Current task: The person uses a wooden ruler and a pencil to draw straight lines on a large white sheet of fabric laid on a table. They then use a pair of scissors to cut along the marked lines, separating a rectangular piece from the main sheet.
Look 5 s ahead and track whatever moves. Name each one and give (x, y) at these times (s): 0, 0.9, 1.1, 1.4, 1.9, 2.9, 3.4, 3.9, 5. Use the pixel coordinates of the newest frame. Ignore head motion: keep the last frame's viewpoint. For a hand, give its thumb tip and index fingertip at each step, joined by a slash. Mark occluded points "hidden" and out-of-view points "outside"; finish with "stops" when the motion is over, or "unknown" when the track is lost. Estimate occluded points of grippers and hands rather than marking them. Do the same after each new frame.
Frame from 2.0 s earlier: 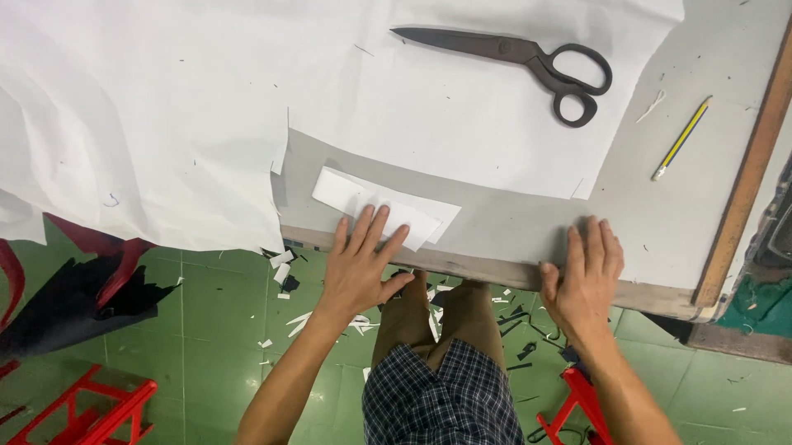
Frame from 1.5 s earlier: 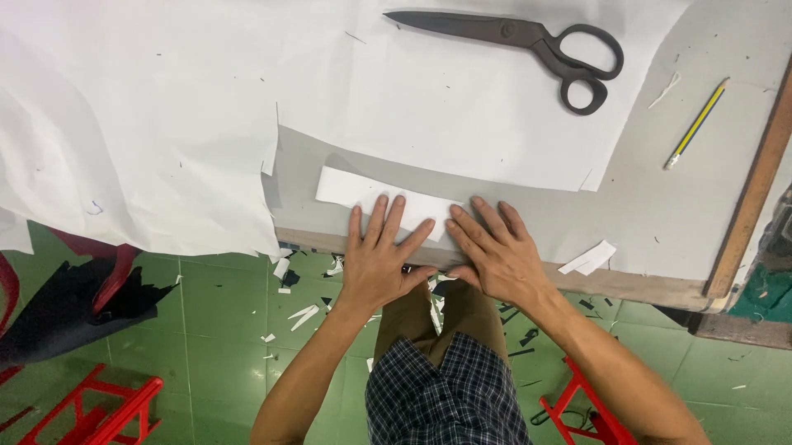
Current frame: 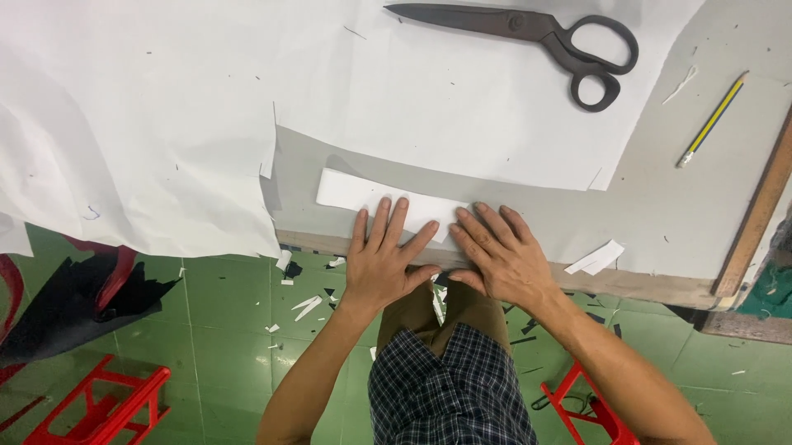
large black tailor's scissors: (530, 26) (530, 26) (530, 26) (530, 26) (530, 26) (530, 26) (524, 25) (527, 19) (440, 135)
left hand: (443, 268)/(439, 221) (411, 248)/(394, 199) (409, 248)/(395, 200) (410, 243)/(397, 198) (412, 240)/(399, 197) (430, 217)/(392, 194) (435, 217)/(392, 195) (434, 218)/(392, 195) (445, 214)/(393, 192)
right hand: (447, 277)/(446, 226) (449, 270)/(448, 223) (449, 268)/(449, 224) (453, 274)/(451, 224) (479, 261)/(438, 219) (485, 250)/(441, 218) (584, 72)/(566, 42) (612, 75)/(581, 35) (460, 205)/(476, 140)

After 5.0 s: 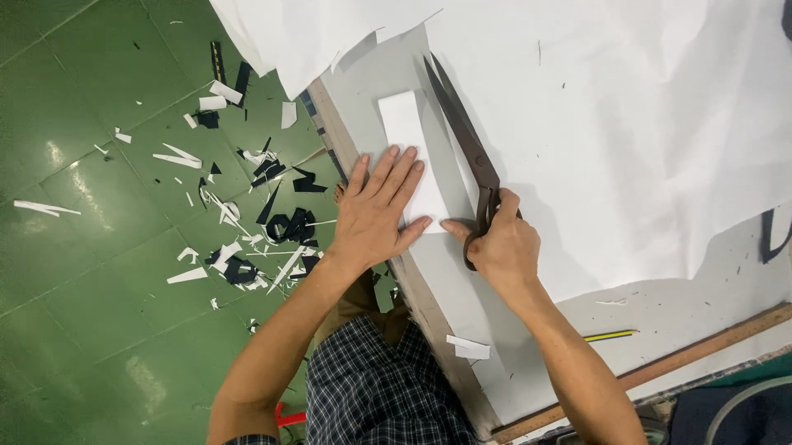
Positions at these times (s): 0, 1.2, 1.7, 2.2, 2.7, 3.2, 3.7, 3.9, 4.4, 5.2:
large black tailor's scissors: (483, 171) (512, 232) (504, 332) (510, 316) (514, 291) (479, 174) (482, 177) (485, 191) (499, 339) (475, 297)
left hand: (434, 218)/(425, 164) (439, 220)/(429, 169) (436, 217)/(426, 165) (416, 202)/(421, 162) (429, 199)/(430, 159) (429, 202)/(433, 162) (429, 212)/(432, 170) stops
right hand: (445, 225)/(497, 201) (492, 311)/(486, 281) (519, 389)/(502, 370) (524, 371)/(503, 349) (506, 353)/(512, 325) (446, 224)/(489, 209) (446, 227)/(492, 212) (466, 251)/(490, 232) (515, 389)/(499, 370) (481, 350)/(471, 341)

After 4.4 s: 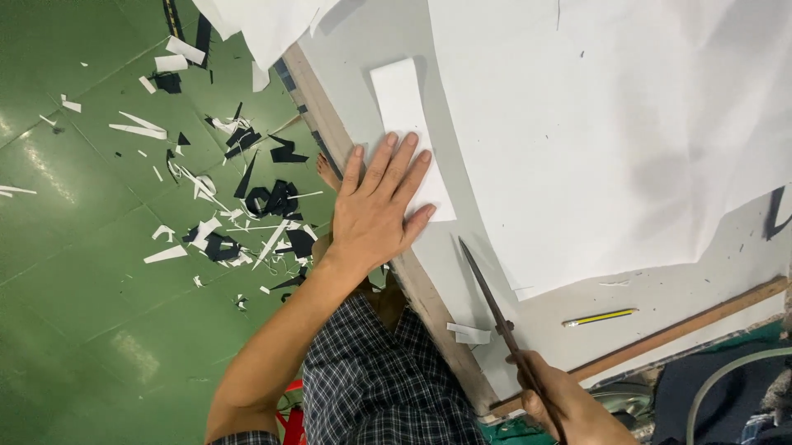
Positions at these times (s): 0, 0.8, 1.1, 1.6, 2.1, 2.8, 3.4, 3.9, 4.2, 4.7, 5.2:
large black tailor's scissors: (504, 328) (480, 288) (477, 288) (478, 287) (479, 287) (478, 279) (473, 270) (472, 271) (474, 269) (471, 263) (561, 278)
left hand: (435, 204)/(429, 150) (434, 201)/(427, 149) (434, 202)/(428, 149) (433, 201)/(427, 149) (433, 201)/(427, 149) (428, 202)/(421, 149) (426, 198)/(422, 148) (427, 199)/(423, 147) (426, 199)/(419, 149) (427, 199)/(419, 149) (408, 166)/(384, 109)
right hand: (522, 380)/(502, 355) (488, 344)/(473, 328) (484, 344)/(470, 328) (481, 343)/(472, 330) (482, 342)/(475, 329) (487, 333)/(474, 321) (477, 323)/(467, 314) (474, 324)/(468, 317) (479, 322)/(468, 315) (472, 316)/(467, 310) (526, 327)/(522, 305)

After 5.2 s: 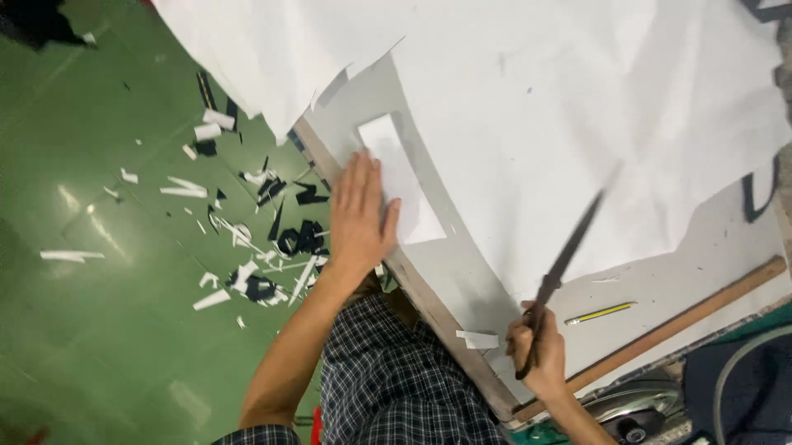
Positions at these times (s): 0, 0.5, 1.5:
large black tailor's scissors: (551, 281) (637, 279) (673, 321)
folded white fabric strip: (401, 177) (471, 206) outside
left hand: (398, 201)/(374, 160) (484, 172)/(485, 162) (715, 263)/(754, 233)
right hand: (523, 327)/(522, 309) (586, 281)/(612, 298) (618, 334)/(645, 335)

